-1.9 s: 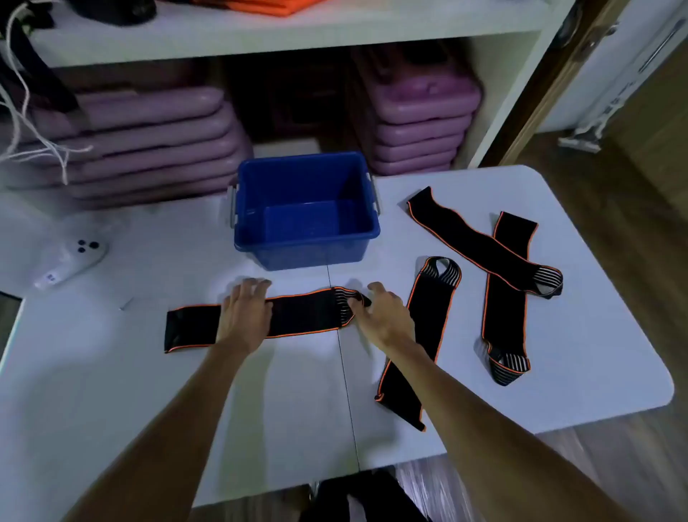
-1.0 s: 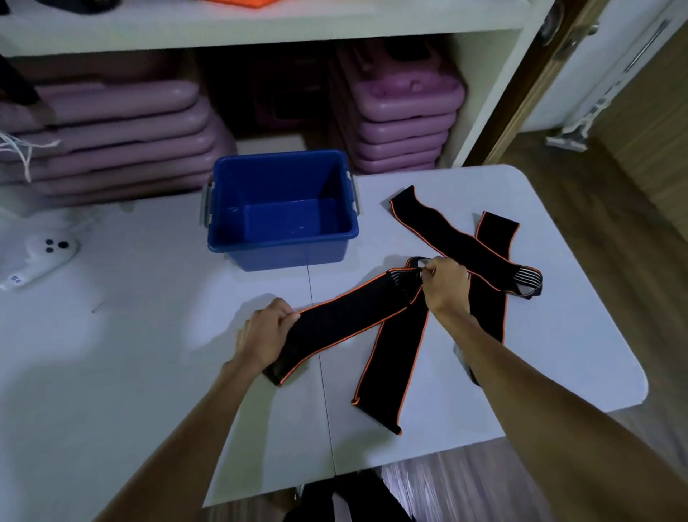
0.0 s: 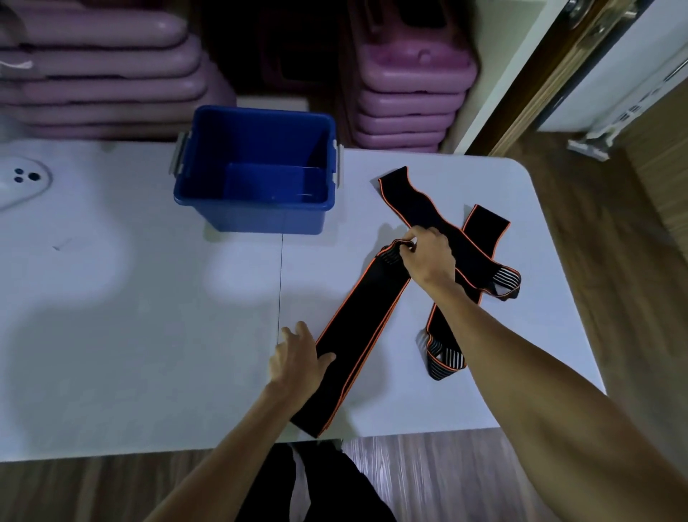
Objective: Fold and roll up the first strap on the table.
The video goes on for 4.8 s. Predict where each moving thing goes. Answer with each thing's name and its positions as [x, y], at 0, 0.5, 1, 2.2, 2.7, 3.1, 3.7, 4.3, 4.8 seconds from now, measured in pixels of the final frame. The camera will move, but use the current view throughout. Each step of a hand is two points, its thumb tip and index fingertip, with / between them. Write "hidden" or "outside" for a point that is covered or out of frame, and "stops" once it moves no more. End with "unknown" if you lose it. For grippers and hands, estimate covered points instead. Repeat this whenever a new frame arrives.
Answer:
black strap with orange edges: [358, 327] [348, 337] [332, 343] [333, 323] [334, 323] [337, 324] [340, 322] [346, 312] [348, 310]
black strap with orange edges: [348, 329] [348, 329] [333, 363] [332, 334] [335, 335] [330, 332] [337, 330] [342, 325] [335, 325]
left hand: [332, 349]/[305, 338] [319, 368]/[295, 369] [293, 371]/[291, 367] [291, 353]/[282, 351] [296, 363]/[291, 361] [299, 365]/[298, 366] [299, 366]/[295, 366] [314, 343]/[301, 344] [318, 367]/[303, 361]
right hand: [404, 245]/[405, 240] [398, 261]/[396, 255] [373, 266]/[373, 260] [406, 241]/[395, 234] [408, 236]/[389, 227] [385, 247]/[380, 227] [409, 233]/[402, 228] [355, 308]/[357, 289] [310, 385]/[324, 374]

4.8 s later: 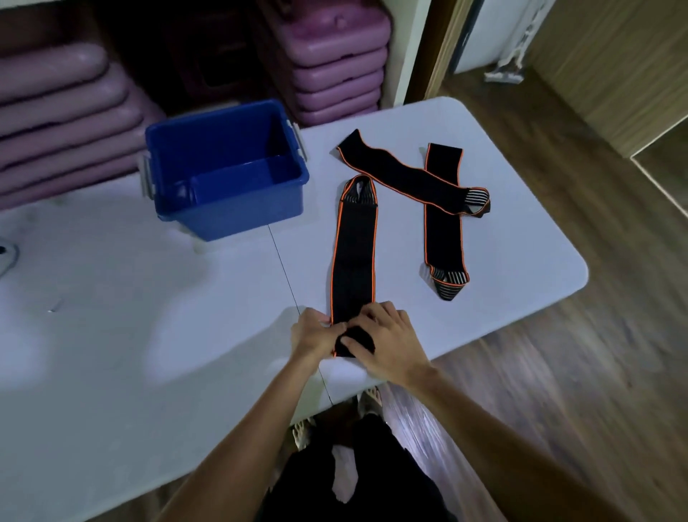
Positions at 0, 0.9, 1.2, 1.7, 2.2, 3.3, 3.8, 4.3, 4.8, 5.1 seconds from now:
black strap with orange edges: [355, 265] [354, 262] [352, 263] [353, 261] [355, 251] [355, 248] [357, 240] [356, 243] [358, 236] [358, 237]
black strap with orange edges: [355, 267] [355, 264] [353, 265] [354, 263] [355, 253] [355, 251] [357, 243] [356, 245] [358, 238] [358, 238]
left hand: [346, 323]/[331, 324] [337, 313]/[323, 338] [334, 311]/[329, 319] [334, 351]/[331, 326] [340, 299]/[337, 301] [334, 319]/[338, 300] [345, 267]/[343, 262] [345, 291]/[346, 260] [347, 257]/[342, 249] [350, 248]/[338, 238]
right hand: [346, 339]/[354, 327] [345, 327]/[368, 333] [354, 315]/[357, 309] [358, 316]/[362, 318] [352, 313]/[356, 304] [353, 315]/[361, 297] [360, 271]/[364, 265] [351, 290]/[367, 272] [357, 253]/[359, 247] [360, 248]/[364, 236]

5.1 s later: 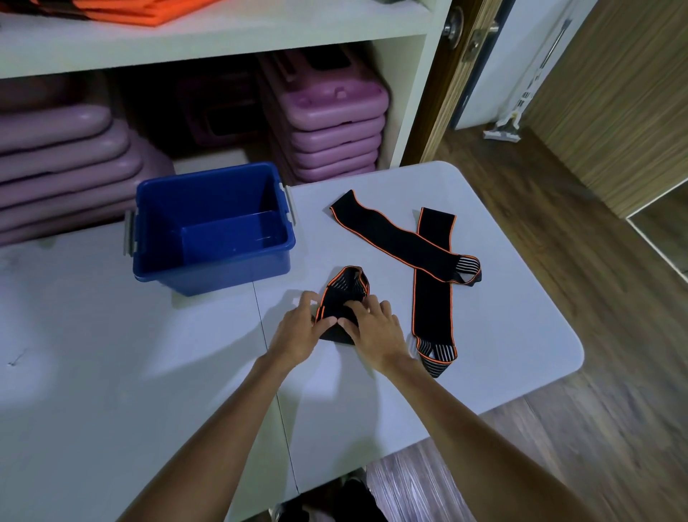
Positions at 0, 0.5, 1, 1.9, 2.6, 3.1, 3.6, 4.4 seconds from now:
black strap with orange edges: [342, 305] [342, 304] [342, 300] [342, 311] [205, 317] [221, 309] [211, 300] [206, 296]
black strap with orange edges: [342, 306] [342, 305] [342, 301] [342, 311] [205, 317] [221, 309] [211, 300] [206, 296]
left hand: [332, 317]/[321, 304] [333, 323]/[322, 309] [333, 316]/[327, 306] [339, 300]/[336, 310] [214, 339]/[191, 316] [229, 331]/[221, 305] [189, 329]/[191, 303] [179, 322]/[184, 300]
right hand: [343, 317]/[349, 303] [342, 342]/[353, 312] [347, 307]/[354, 297] [343, 317]/[351, 290] [224, 328]/[212, 312] [239, 332]/[223, 305] [222, 313]/[210, 295] [225, 310]/[216, 287]

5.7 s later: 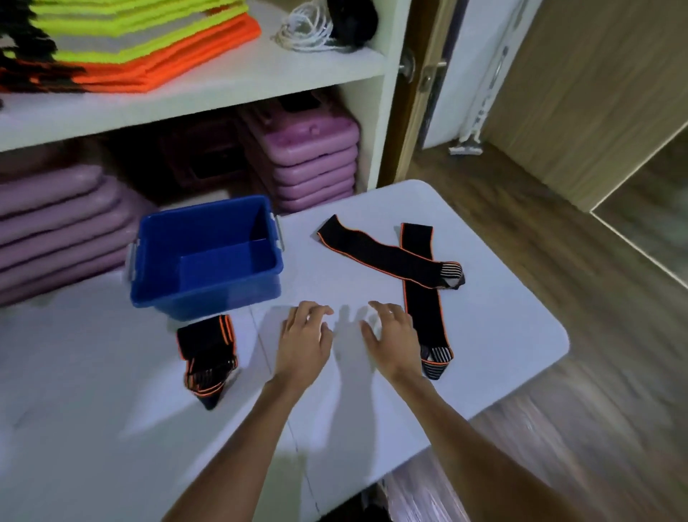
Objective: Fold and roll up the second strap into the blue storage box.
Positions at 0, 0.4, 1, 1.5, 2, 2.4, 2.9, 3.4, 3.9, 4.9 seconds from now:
black strap with orange edges: [388, 258] [388, 258] [390, 262] [396, 281] [420, 291] [423, 282] [426, 289] [427, 288] [384, 317] [346, 354]
black strap with orange edges: [423, 300] [423, 300] [423, 300] [423, 300] [423, 300] [423, 300] [423, 300] [423, 295] [378, 320] [342, 355]
left hand: [321, 327]/[329, 315] [421, 308]/[425, 291] [395, 271]/[388, 264] [375, 248]/[364, 248] [412, 235]/[404, 244] [424, 218]/[424, 219] [422, 237]/[424, 223] [426, 233]/[421, 220] [319, 298]/[307, 288] [303, 411]/[300, 394]
right hand: [364, 321]/[372, 301] [447, 299]/[451, 285] [439, 312]/[441, 305] [430, 340]/[436, 341] [417, 363]/[433, 359] [421, 366]/[433, 365] [429, 349]/[441, 362] [434, 356]/[447, 362] [488, 340]/[470, 330] [375, 299]/[387, 284]

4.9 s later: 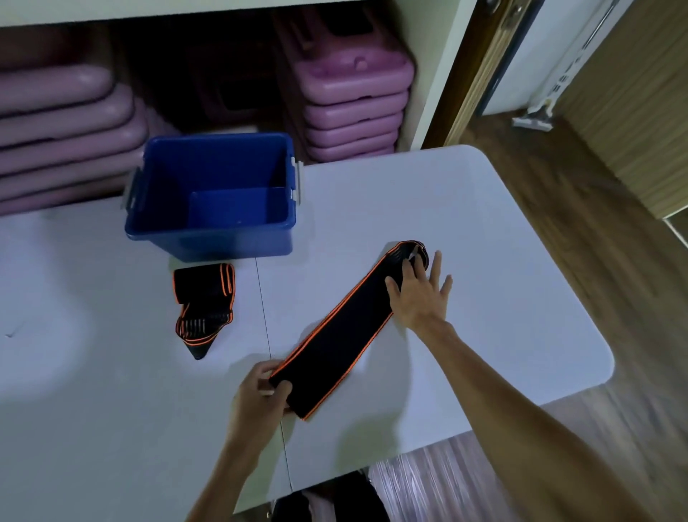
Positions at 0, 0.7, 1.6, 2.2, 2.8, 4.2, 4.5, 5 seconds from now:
black strap with orange edges: [346, 332] [362, 327] [385, 327] [381, 322] [387, 335] [382, 338] [385, 334] [384, 328]
black strap with orange edges: [344, 329] [359, 326] [386, 312] [393, 346] [426, 413] [416, 411] [421, 410] [422, 399]
left hand: [287, 385]/[288, 366] [303, 413]/[334, 389] [351, 458]/[381, 406] [370, 444]/[372, 413] [383, 423]/[372, 412] [364, 456]/[361, 413] [362, 422]/[364, 411] [367, 387]/[369, 383]
right hand: [391, 277]/[408, 261] [378, 292]/[396, 266] [373, 248]/[386, 236] [391, 349]/[384, 330] [394, 423]/[387, 412] [378, 419]/[383, 406] [368, 433]/[382, 411] [381, 394]/[382, 386]

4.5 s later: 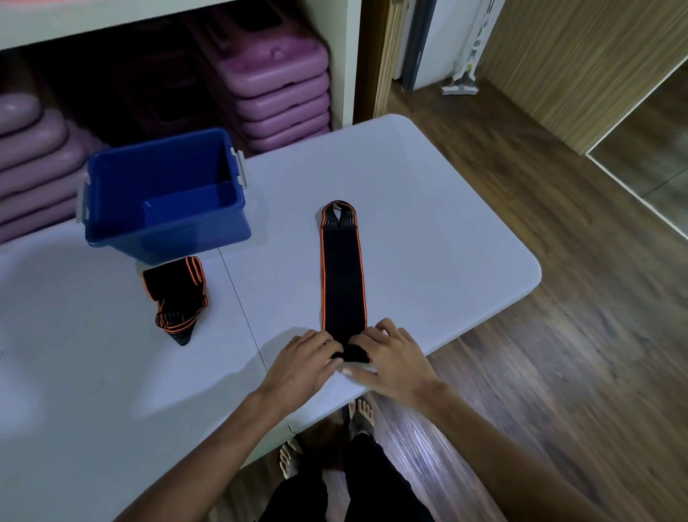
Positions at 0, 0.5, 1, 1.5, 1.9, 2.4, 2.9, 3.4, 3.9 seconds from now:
left hand: [339, 357]/[340, 350] [339, 329]/[340, 326] [333, 309]/[336, 312] [327, 348]/[331, 323] [336, 357]/[335, 323] [337, 345]/[335, 315] [332, 349]/[335, 318] [329, 334]/[334, 304] [342, 318]/[337, 301]
right hand: [345, 363]/[355, 347] [350, 331]/[351, 326] [341, 335]/[349, 315] [342, 334]/[347, 320] [345, 347]/[348, 321] [343, 334]/[343, 317] [349, 324]/[347, 308] [350, 300]/[344, 302] [352, 317]/[342, 293]

